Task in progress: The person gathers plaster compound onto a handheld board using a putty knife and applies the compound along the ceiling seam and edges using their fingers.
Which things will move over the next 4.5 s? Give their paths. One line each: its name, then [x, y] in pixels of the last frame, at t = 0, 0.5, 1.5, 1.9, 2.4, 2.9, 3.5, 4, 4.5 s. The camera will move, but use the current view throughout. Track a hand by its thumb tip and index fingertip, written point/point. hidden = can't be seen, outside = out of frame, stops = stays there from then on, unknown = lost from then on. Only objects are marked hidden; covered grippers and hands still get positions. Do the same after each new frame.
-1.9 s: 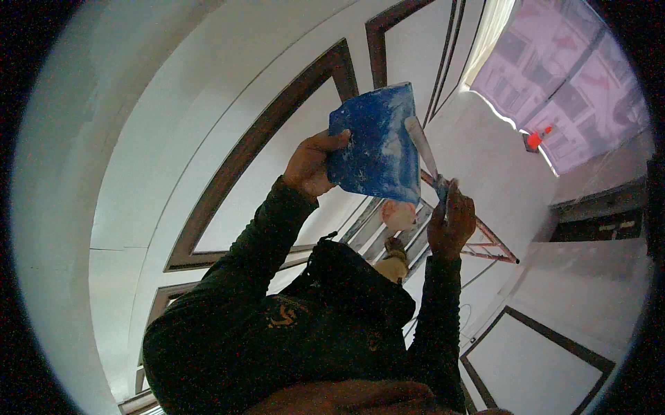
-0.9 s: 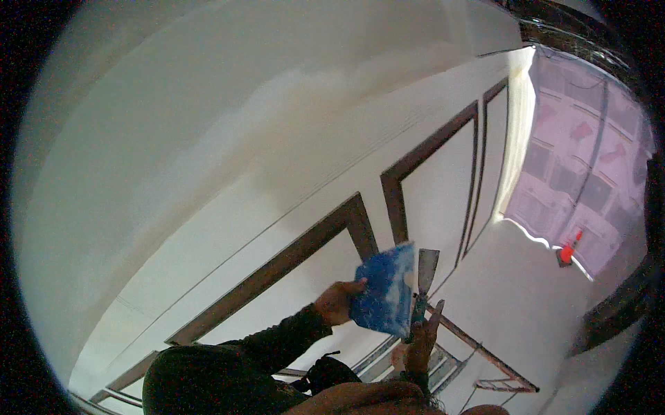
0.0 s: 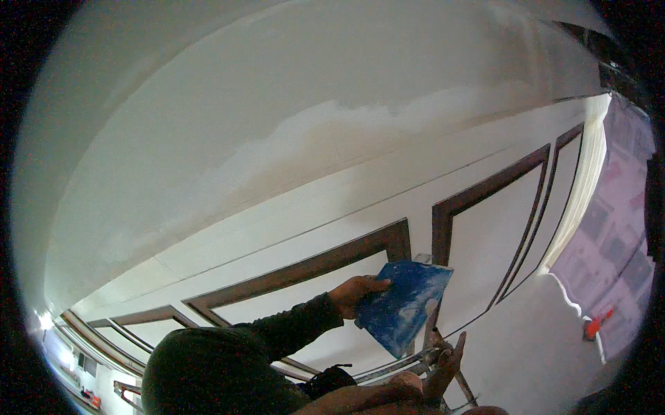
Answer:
blue plastic plaster board: [403, 304] [383, 286] [387, 288] [312, 280] [294, 281] [325, 290] [378, 342] [378, 358] [403, 367]
putty knife with teal handle: [422, 261] [404, 247] [343, 242] [315, 239] [282, 243] [309, 250] [381, 306] [428, 387] [434, 383]
left hand: [387, 282]/[396, 290] [370, 268]/[378, 275] [365, 273]/[378, 282] [292, 264]/[310, 274] [272, 275]/[289, 277] [305, 282]/[318, 290] [366, 324]/[373, 334] [367, 352]/[375, 358] [393, 366]/[399, 368]
right hand: [452, 342]/[454, 332] [422, 334]/[421, 328] [423, 314]/[431, 300] [384, 299]/[393, 289] [334, 281]/[333, 275] [338, 305]/[334, 300] [362, 369]/[354, 360] [420, 398]/[431, 394] [431, 389]/[435, 390]

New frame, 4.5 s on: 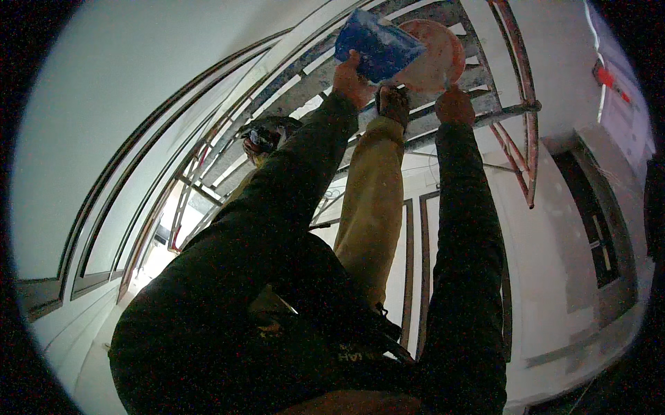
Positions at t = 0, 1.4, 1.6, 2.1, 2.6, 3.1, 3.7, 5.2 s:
blue plastic plaster board: [377, 47] [387, 47] [349, 40] [335, 64] outside hidden hidden [92, 374]
putty knife with teal handle: [446, 79] [417, 91] [427, 87] [446, 115] [392, 352] outside hidden hidden
left hand: [355, 49]/[369, 47] [383, 56]/[384, 56] [343, 49]/[343, 47] [295, 49]/[317, 50] unknown
right hand: [444, 94]/[449, 93] [418, 111]/[420, 107] [425, 114]/[430, 106] [444, 158]/[445, 127] [404, 367]/[459, 342] [385, 369]/[483, 375] unknown

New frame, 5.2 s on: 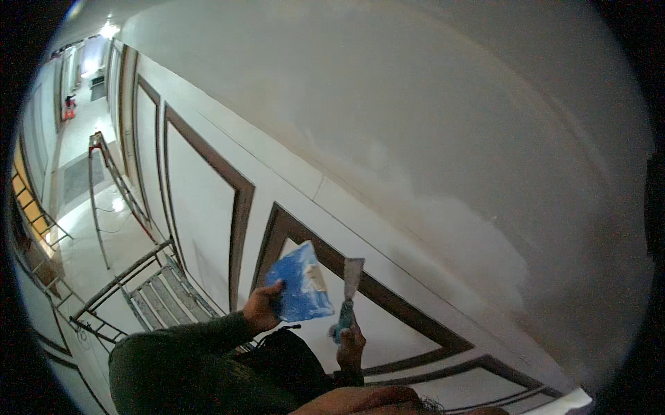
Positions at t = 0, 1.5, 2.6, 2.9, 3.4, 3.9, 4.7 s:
blue plastic plaster board: [299, 284] [262, 251] [243, 256] [188, 271] [143, 269] [110, 277] [102, 214]
putty knife with teal handle: [348, 301] [262, 289] [260, 294] [214, 302] [174, 288] [142, 291] [126, 230]
left hand: [281, 281]/[293, 284] [244, 244]/[258, 244] [220, 257]/[238, 253] [168, 280]/[181, 275] [126, 281]/[131, 271] [94, 292]/[94, 285] [86, 223]/[91, 219]
right hand: [347, 327]/[347, 311] [523, 163]/[568, 157] [301, 267]/[289, 216] [318, 254]/[307, 222] [369, 159]/[371, 142] [351, 126]/[350, 118] [313, 79]/[314, 73]

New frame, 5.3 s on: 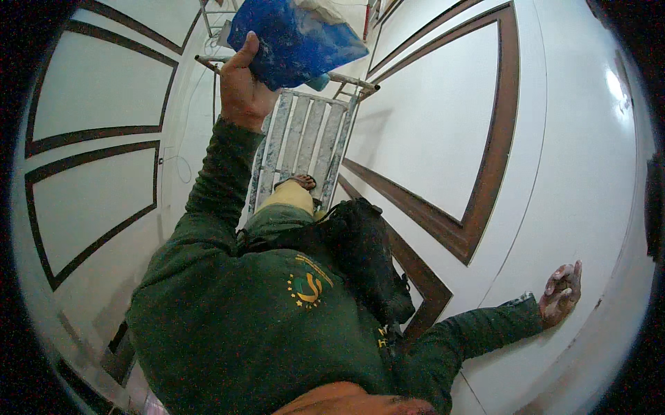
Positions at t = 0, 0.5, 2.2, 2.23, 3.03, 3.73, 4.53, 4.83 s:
blue plastic plaster board: [294, 39] [318, 63] [485, 89] [488, 91] [471, 81] [463, 98] [487, 144] [498, 147]
putty knife with teal handle: [317, 81] [294, 87] [500, 48] [506, 51] [515, 99] [495, 121] [478, 90] [496, 89]
left hand: [251, 34]/[272, 21] [278, 58]/[301, 53] [491, 54]/[481, 75] [494, 56]/[484, 76] [500, 80]/[482, 90] [482, 103]/[469, 106] [521, 146]/[503, 155] [530, 153]/[516, 161]
right hand: [569, 292]/[578, 260] [572, 291]/[575, 260] [584, 258]/[563, 240] [584, 256]/[564, 239] [456, 150]/[449, 143] [412, 167]/[423, 180] [440, 199]/[448, 235] [454, 210]/[465, 245]

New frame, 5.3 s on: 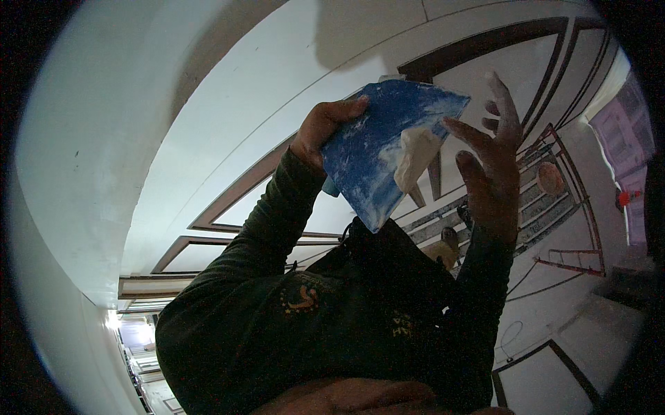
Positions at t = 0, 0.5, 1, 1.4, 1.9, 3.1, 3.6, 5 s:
blue plastic plaster board: [390, 147] [387, 142] [371, 142] [354, 125] [314, 141] [298, 161] [296, 161] [290, 166]
putty knife with teal handle: [331, 187] [332, 183] [330, 184] [324, 171] [289, 190] [284, 209] [282, 210] [277, 215]
left hand: [363, 103]/[384, 107] [356, 100]/[378, 103] [340, 109]/[357, 109] [330, 106]/[345, 111] [295, 127]/[308, 132] [273, 151]/[287, 150] [267, 157]/[278, 152] [266, 160]/[279, 158]
right hand: [454, 162]/[449, 119] [447, 132]/[431, 119] [423, 113]/[415, 105] [405, 99]/[394, 102] unknown

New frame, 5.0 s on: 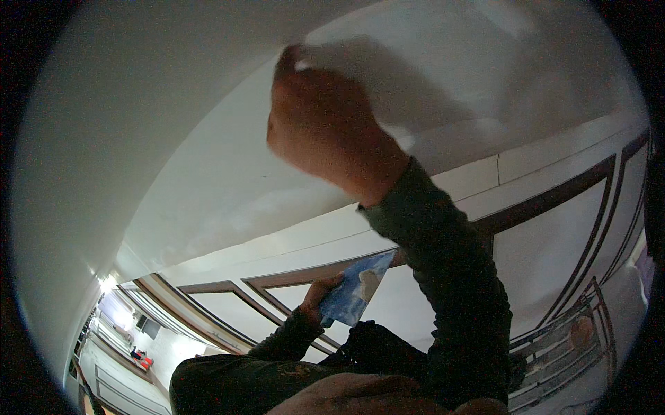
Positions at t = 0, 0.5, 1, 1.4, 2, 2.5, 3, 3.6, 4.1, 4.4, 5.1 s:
blue plastic plaster board: [354, 289] [353, 288] [354, 292] [340, 292] [343, 294] [341, 307] [378, 294] [381, 299] [380, 291] [375, 280] [368, 283]
putty knife with teal handle: [326, 322] [325, 321] [327, 325] [315, 327] [320, 330] [321, 331] [339, 325] [337, 324] [344, 321] [343, 313] [341, 318]
left hand: [338, 277]/[347, 279] [340, 276]/[349, 277] [339, 278]/[349, 280] [322, 278]/[333, 277] [327, 284]/[339, 285] [327, 276]/[343, 277] [359, 265]/[373, 272] [364, 268]/[376, 274] [365, 270]/[375, 273] [354, 265]/[365, 265] [349, 271]/[359, 272]
right hand: [288, 93]/[300, 73] [330, 71]/[340, 57] [387, 18]/outside [273, 69]/[328, 19] [324, 45]/[346, 10] [290, 202]/[278, 159] [428, 290]/[421, 270] [425, 289]/[408, 278] [418, 286]/[410, 273] [421, 281]/[420, 257] [348, 47]/[364, 9]

